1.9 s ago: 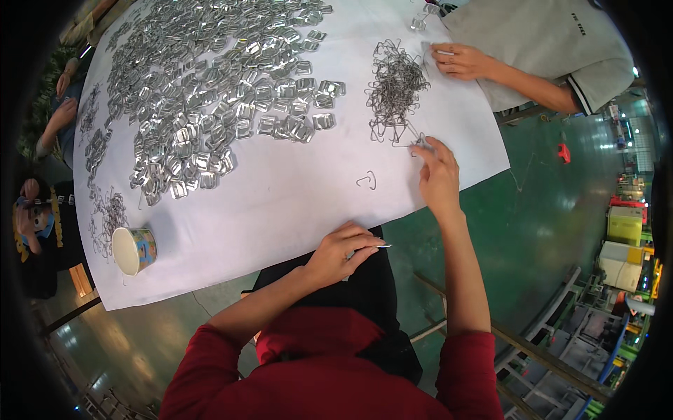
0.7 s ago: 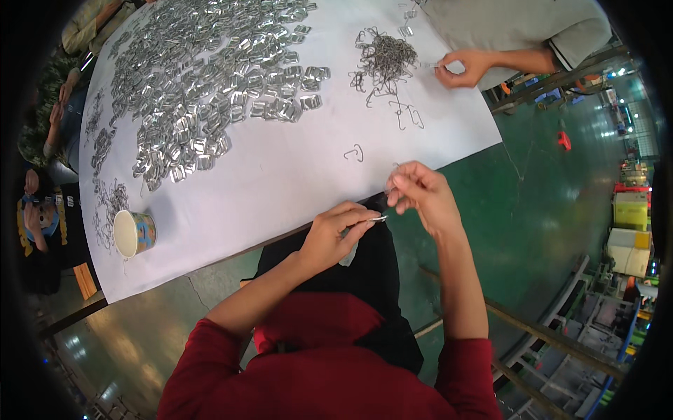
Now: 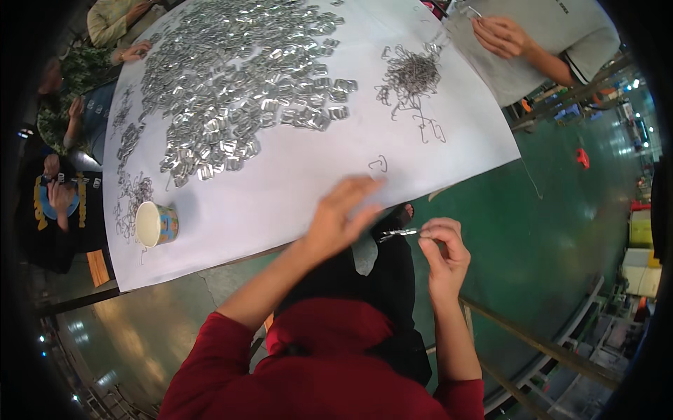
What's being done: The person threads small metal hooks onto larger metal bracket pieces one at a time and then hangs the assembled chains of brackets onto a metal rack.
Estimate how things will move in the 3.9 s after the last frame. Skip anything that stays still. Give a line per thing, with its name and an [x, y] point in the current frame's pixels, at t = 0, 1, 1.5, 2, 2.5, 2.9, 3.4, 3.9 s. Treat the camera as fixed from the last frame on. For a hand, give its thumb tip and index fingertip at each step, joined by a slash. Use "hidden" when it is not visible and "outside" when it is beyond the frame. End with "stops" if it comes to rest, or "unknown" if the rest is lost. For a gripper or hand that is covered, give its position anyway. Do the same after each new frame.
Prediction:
chain of metal brackets: [400, 233] [393, 229] [412, 218] [409, 226] [405, 238] [410, 237] [401, 247] [395, 236]
silver metal bracket: hidden [403, 196] [418, 215] [412, 226] [407, 238] [412, 237] [417, 248] hidden
left hand: [372, 204]/[377, 180] [390, 195]/[388, 191] [404, 219]/[403, 211] [398, 229]/[398, 221] [393, 242]/[393, 235] [400, 243]/[401, 234] [326, 124]/[322, 112] [376, 174]/[377, 170]
right hand: [418, 238]/[423, 235] [406, 230]/[411, 228] [409, 227]/[423, 220] [438, 129]/[444, 132] [443, 182]/[442, 181] [423, 242]/[426, 237] [424, 254]/[430, 250] [410, 238]/[415, 236]

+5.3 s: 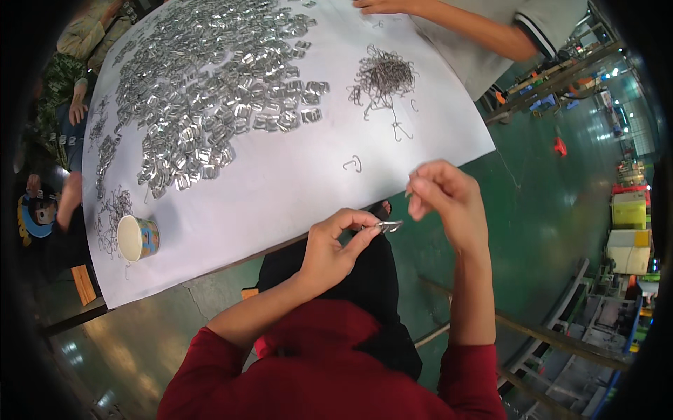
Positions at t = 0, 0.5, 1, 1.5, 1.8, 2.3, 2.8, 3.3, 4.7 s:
silver metal bracket: [389, 226] [400, 231] [400, 234] hidden hidden hidden hidden hidden hidden
silver metal bracket: hidden hidden hidden hidden [278, 126] [395, 197] [394, 216] [388, 222] [403, 226]
left hand: [374, 230]/[372, 223] [384, 234]/[384, 225] [305, 116]/[291, 113] [297, 129]/[291, 122] [280, 127]/[281, 118] [386, 200]/[386, 185] [381, 219]/[382, 207] [375, 224]/[378, 214] [298, 144]/[289, 132]
right hand: [413, 179]/[411, 176] [414, 228]/[419, 222] [418, 238]/[420, 233] [416, 234]/[414, 229] [409, 229]/[407, 224] [401, 220]/[413, 215] [425, 189]/[423, 187] [386, 125]/[392, 126] [409, 234]/[413, 230]

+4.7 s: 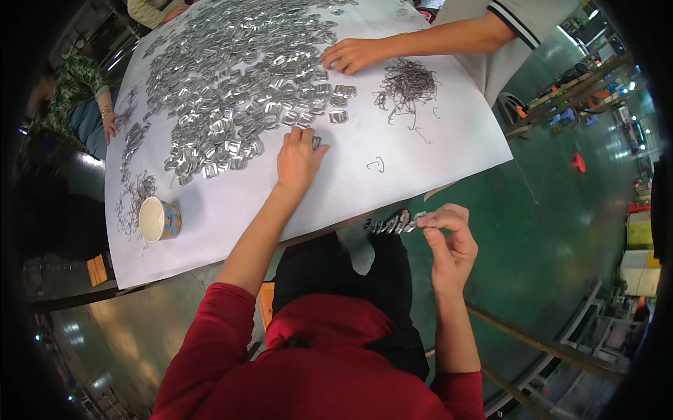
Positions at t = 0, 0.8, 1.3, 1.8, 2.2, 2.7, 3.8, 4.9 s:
chain of metal brackets: [395, 224] [415, 222] [420, 216] [412, 220] [418, 220] [404, 220] [410, 218] [390, 220]
silver metal bracket: [314, 143] [441, 206] [430, 212] [418, 217] [423, 218] [427, 215] hidden hidden
small wire hook: hidden hidden hidden hidden hidden hidden [438, 110] [430, 127]
left hand: [321, 145]/[313, 133] [417, 207]/[422, 197] [407, 219]/[415, 212] [401, 223]/[409, 214] [407, 224]/[416, 210] [348, 117]/[337, 110] [402, 222]/[404, 214] [383, 223]/[385, 217]
right hand: [423, 229]/[427, 224] [416, 222]/[438, 212] [422, 137]/[425, 133] [446, 191]/[441, 191] [432, 218]/[435, 214] [430, 222]/[436, 219] [447, 165]/[449, 161] [437, 130]/[445, 133]

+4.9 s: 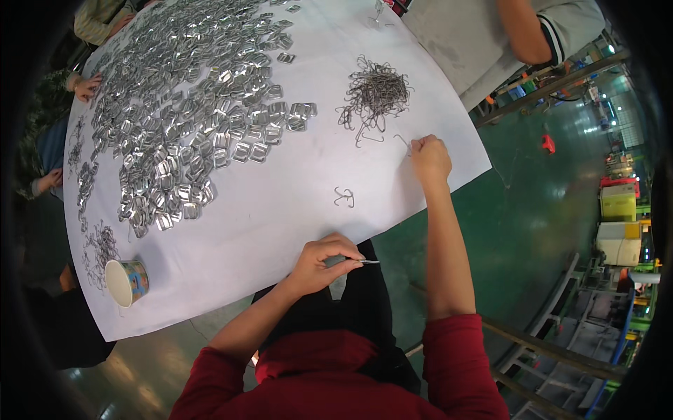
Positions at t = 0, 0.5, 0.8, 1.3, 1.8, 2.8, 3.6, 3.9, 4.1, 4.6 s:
chain of metal brackets: [365, 261] [367, 264] [369, 261] [379, 273] [367, 285] [368, 290] [388, 271] [373, 270] [370, 268] [369, 265]
silver metal bracket: hidden hidden hidden hidden hidden [354, 226] [391, 271] [377, 271] [373, 268] [372, 266]
small wire hook: [403, 144] [428, 146] [442, 148] stops
small wire hook: hidden hidden hidden hidden hidden hidden hidden hidden [362, 136] [348, 164]
left hand: [357, 264]/[359, 259] [357, 265]/[360, 261] [359, 264]/[361, 259] [365, 273]/[368, 268] [338, 233]/[336, 221] [342, 227]/[343, 213] [377, 276]/[380, 266] [367, 272]/[371, 266] [362, 268]/[366, 263] [360, 268]/[364, 263]
right hand: [409, 143]/[418, 145] [417, 136]/[422, 135] [378, 152]/[381, 150] [401, 279]/[398, 276] [408, 290]/[411, 284] [400, 285]/[398, 280] [425, 255]/[423, 244] [396, 165]/[391, 156] [383, 144]/[369, 133] [359, 171]/[364, 170]

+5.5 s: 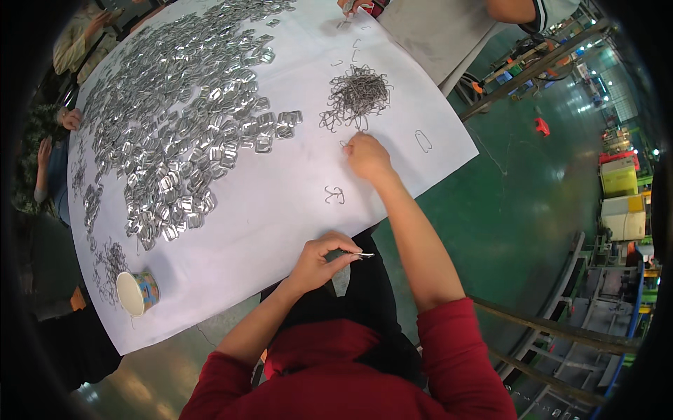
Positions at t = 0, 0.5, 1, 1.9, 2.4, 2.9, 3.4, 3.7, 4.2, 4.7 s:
chain of metal brackets: [363, 255] [368, 245] [370, 238] [368, 239] [349, 238] [357, 232] [385, 255] [393, 271] [394, 256] [400, 237]
silver metal bracket: [365, 255] [373, 259] [380, 262] hidden hidden hidden hidden hidden hidden hidden
silver metal bracket: hidden hidden hidden [251, 124] [350, 209] [400, 256] [395, 259] [390, 259] [402, 254] [435, 254]
left hand: [354, 257]/[357, 252] [363, 263]/[366, 256] [371, 267]/[373, 260] [260, 137]/[253, 133] [345, 208]/[342, 198] [388, 263]/[385, 250] [384, 265]/[384, 258] [380, 264]/[380, 256] [390, 258]/[393, 250] [425, 258]/[428, 249]
right hand: [349, 150]/[356, 146] [394, 246]/[389, 242] [391, 266]/[390, 262] [401, 268]/[397, 263] [392, 263]/[388, 259] [393, 265]/[399, 259] [381, 144]/[383, 143] [358, 128]/[365, 128] [425, 186]/[418, 191] [447, 254]/[448, 251]

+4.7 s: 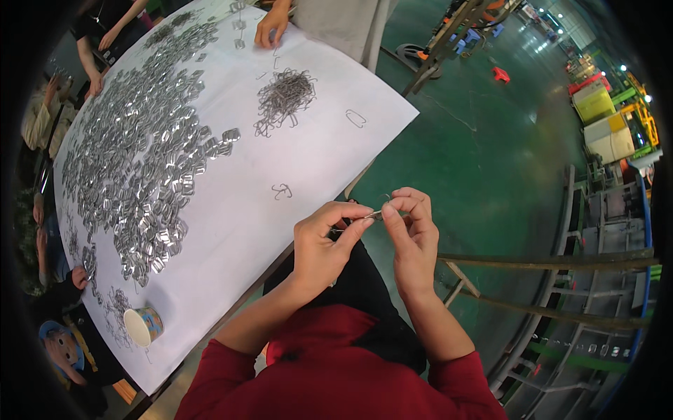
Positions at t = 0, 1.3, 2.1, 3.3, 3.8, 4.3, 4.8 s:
chain of metal brackets: [371, 215] [571, 306] [586, 347] [573, 339] [573, 339] hidden hidden
left hand: [365, 221]/[365, 212] [396, 189]/[401, 181] [389, 190]/[395, 184] [344, 199]/[348, 194] [258, 209]/[262, 204] [248, 206]/[251, 200] [246, 207]/[249, 202]

